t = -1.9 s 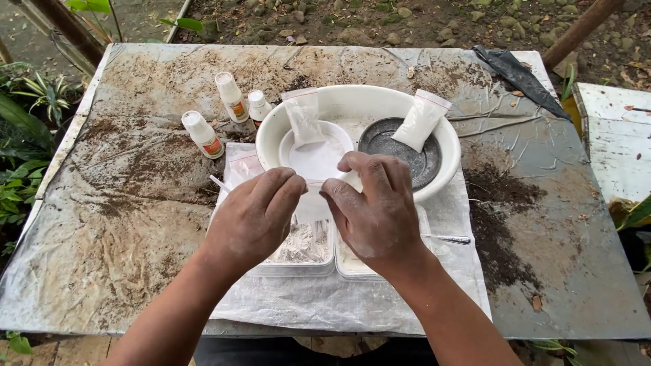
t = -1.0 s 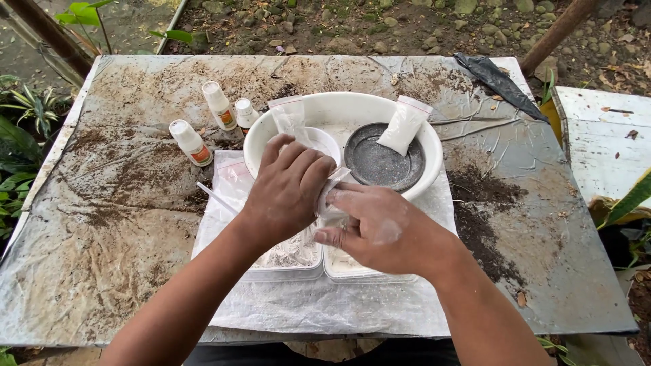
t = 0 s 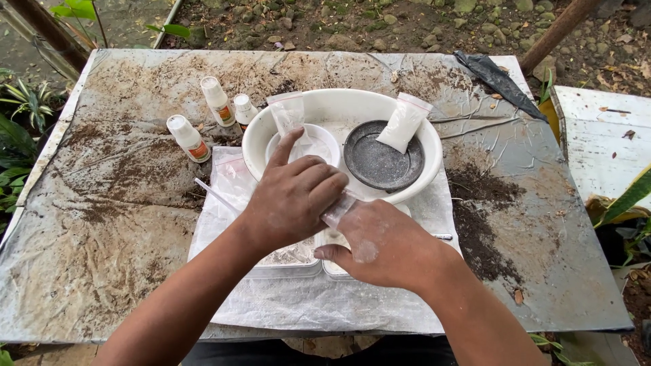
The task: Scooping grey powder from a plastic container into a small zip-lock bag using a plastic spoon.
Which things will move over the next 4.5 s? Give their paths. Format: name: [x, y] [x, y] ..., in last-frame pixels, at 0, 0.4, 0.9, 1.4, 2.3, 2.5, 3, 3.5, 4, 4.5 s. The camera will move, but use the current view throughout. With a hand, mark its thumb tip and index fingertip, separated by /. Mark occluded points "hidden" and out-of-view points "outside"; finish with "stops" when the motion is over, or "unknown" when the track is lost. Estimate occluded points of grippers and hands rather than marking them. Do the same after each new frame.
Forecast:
small clear zip-lock bag: [339, 210] [341, 211] [292, 185] [220, 253] [331, 317] [344, 315] [343, 320] [203, 287] [224, 305] [239, 304]
plastic container of grey powder: [284, 251] [284, 251] [284, 251] [284, 251] [284, 251] [284, 251] [284, 251] [276, 241] [294, 249] [304, 249]
plastic container of white powder: [356, 258] [356, 258] [356, 258] [369, 243] [370, 246] [381, 245] [407, 239] stops
left hand: [344, 190]/[343, 185] [345, 188]/[344, 186] [308, 190]/[296, 185] [246, 260]/[231, 254] [351, 328]/[329, 323] [363, 324]/[349, 317] [365, 340]/[356, 298] [225, 276]/[229, 265] [246, 294]/[249, 277] [260, 294]/[263, 284]
right hand: [320, 252]/[342, 240] [315, 252]/[346, 243] [355, 238]/[350, 198] [410, 241]/[417, 246] [413, 249]/[423, 245] [424, 249]/[428, 251] [452, 240]/[458, 242] [321, 268]/[332, 282] [342, 272]/[345, 289] [356, 276]/[357, 288]

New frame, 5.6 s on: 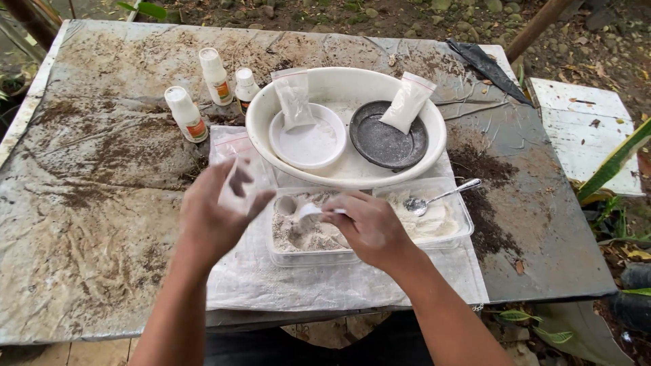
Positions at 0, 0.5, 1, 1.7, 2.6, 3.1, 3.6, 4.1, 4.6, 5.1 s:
small clear zip-lock bag: [236, 189] [258, 126] [245, 166] [277, 191] [283, 202] [301, 214] stops
white plastic spoon: [321, 210] [339, 233] [346, 220] [346, 216] [351, 212] [361, 205] [357, 201] [366, 210] [352, 211] [365, 206]
left hand: [274, 196]/[246, 173] [288, 125]/[258, 107] [268, 165]/[236, 141] [291, 198]/[284, 170] [291, 219]/[287, 181] [309, 237]/[311, 193] [311, 228]/[309, 198] [301, 226]/[303, 196] [307, 226]/[315, 189] [307, 226]/[309, 195]
right hand: [323, 212]/[319, 211] [332, 238]/[331, 233] [346, 223]/[347, 217] [350, 219]/[352, 218] [359, 217]/[360, 220] [379, 211]/[372, 217] [373, 218]/[369, 214] [391, 230]/[388, 225] [356, 223]/[357, 218] [383, 218]/[377, 218]

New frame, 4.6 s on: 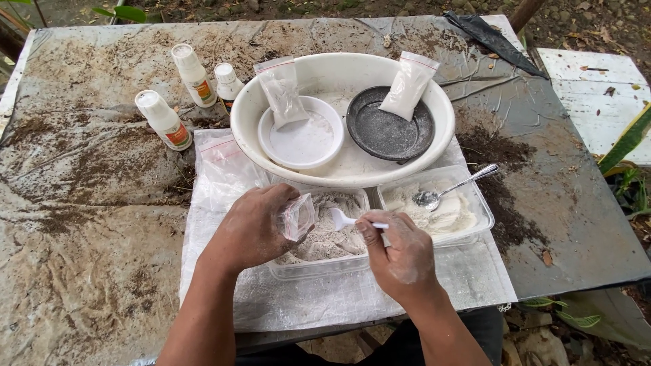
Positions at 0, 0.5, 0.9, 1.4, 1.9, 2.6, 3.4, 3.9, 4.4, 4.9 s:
white plastic spoon: [354, 222] [372, 215] [331, 218] [346, 220] [361, 215] [342, 214] [343, 223] [358, 217] [379, 213] [364, 216]
left hand: [305, 234]/[311, 192] [305, 234]/[306, 199] [304, 237]/[307, 202] [311, 233]/[303, 202] [311, 232]/[303, 202] [309, 231]/[303, 205] [306, 238]/[307, 202] [307, 231]/[307, 191] stops
right hand: [361, 227]/[362, 221] [392, 220]/[385, 220] [338, 227]/[333, 219] [355, 227]/[354, 221] [374, 222]/[374, 218] [358, 222]/[354, 216] [356, 240]/[351, 228] [366, 221]/[364, 218] [402, 215]/[396, 218] [379, 217]/[375, 215]

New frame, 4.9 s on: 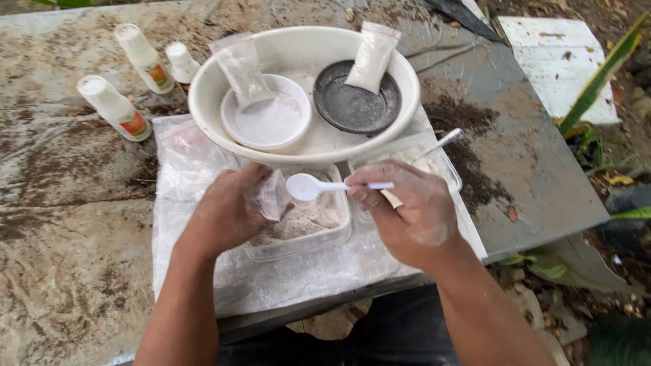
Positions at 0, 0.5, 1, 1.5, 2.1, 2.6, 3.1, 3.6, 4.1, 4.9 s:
small clear zip-lock bag: [271, 195] [264, 194] [262, 187] [265, 189] [269, 195] [272, 195] [274, 196] [267, 194] [223, 179] [258, 188]
white plastic spoon: [334, 186] [342, 195] [347, 200] [341, 199] [343, 186] [333, 189] [361, 175] [339, 172] [295, 166] [317, 139]
left hand: [289, 218]/[282, 172] [286, 212]/[275, 183] [285, 203]/[264, 187] [287, 206]/[268, 186] [286, 213]/[278, 171] [286, 218]/[274, 170] [291, 211]/[279, 178] [290, 208]/[272, 171] [261, 186]/[244, 159] [258, 203]/[256, 157]
right hand: [348, 185]/[345, 184] [350, 195]/[343, 190] [348, 198]/[346, 196] [336, 195]/[337, 198] [351, 176]/[347, 180] [342, 182]/[340, 184] [383, 166]/[378, 166] [359, 175]/[354, 169] [289, 164]/[289, 163] [321, 128]/[320, 135]

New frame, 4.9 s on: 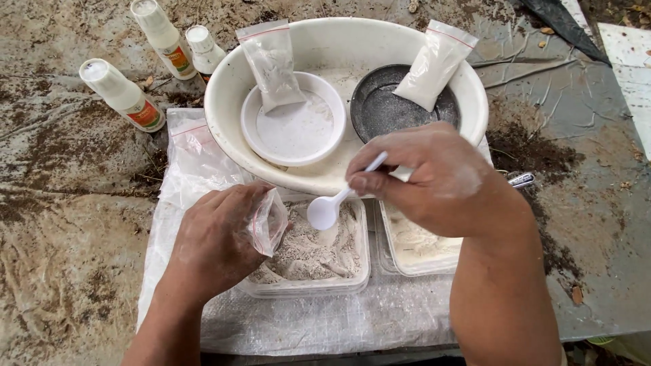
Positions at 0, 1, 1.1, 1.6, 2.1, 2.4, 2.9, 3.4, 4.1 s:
small clear zip-lock bag: [267, 222] [277, 224] [280, 225] [279, 225] [279, 225] [279, 225] [279, 225] [279, 226] [274, 222]
white plastic spoon: [343, 194] [338, 191] [315, 206] [335, 220] [334, 213] [336, 216] [342, 211] [345, 198] [348, 205]
left hand: [265, 237]/[268, 186] [288, 230]/[278, 190] [292, 233]/[281, 191] [300, 231]/[281, 190] stops
right hand: [349, 182]/[347, 187] [357, 181]/[349, 181] [327, 208]/[318, 204] [335, 222]/[349, 235] [338, 217]/[334, 232] [339, 211]/[335, 211] [349, 205]/[344, 211] [362, 201]/[356, 187] [353, 212]/[347, 207]

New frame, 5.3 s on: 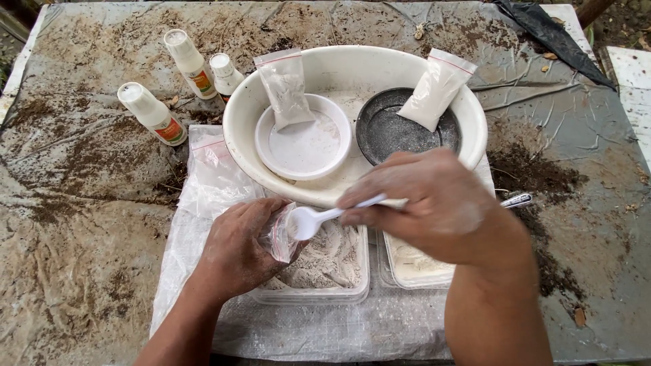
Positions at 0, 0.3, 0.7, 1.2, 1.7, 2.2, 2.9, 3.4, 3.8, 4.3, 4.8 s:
white plastic spoon: [330, 215] [337, 212] [325, 225] [341, 216] [319, 223] [330, 223] [333, 219] [361, 212] [306, 232] [329, 225] [336, 220]
right hand: [344, 225]/[338, 209] [349, 227]/[344, 215] [324, 225]/[326, 230] [347, 220]/[346, 212] [332, 236]/[323, 223] [328, 223]/[338, 236] [332, 218]/[332, 223] [387, 219]/[377, 202] [322, 243]/[305, 239] [327, 223]/[335, 235] [337, 220]/[334, 225]

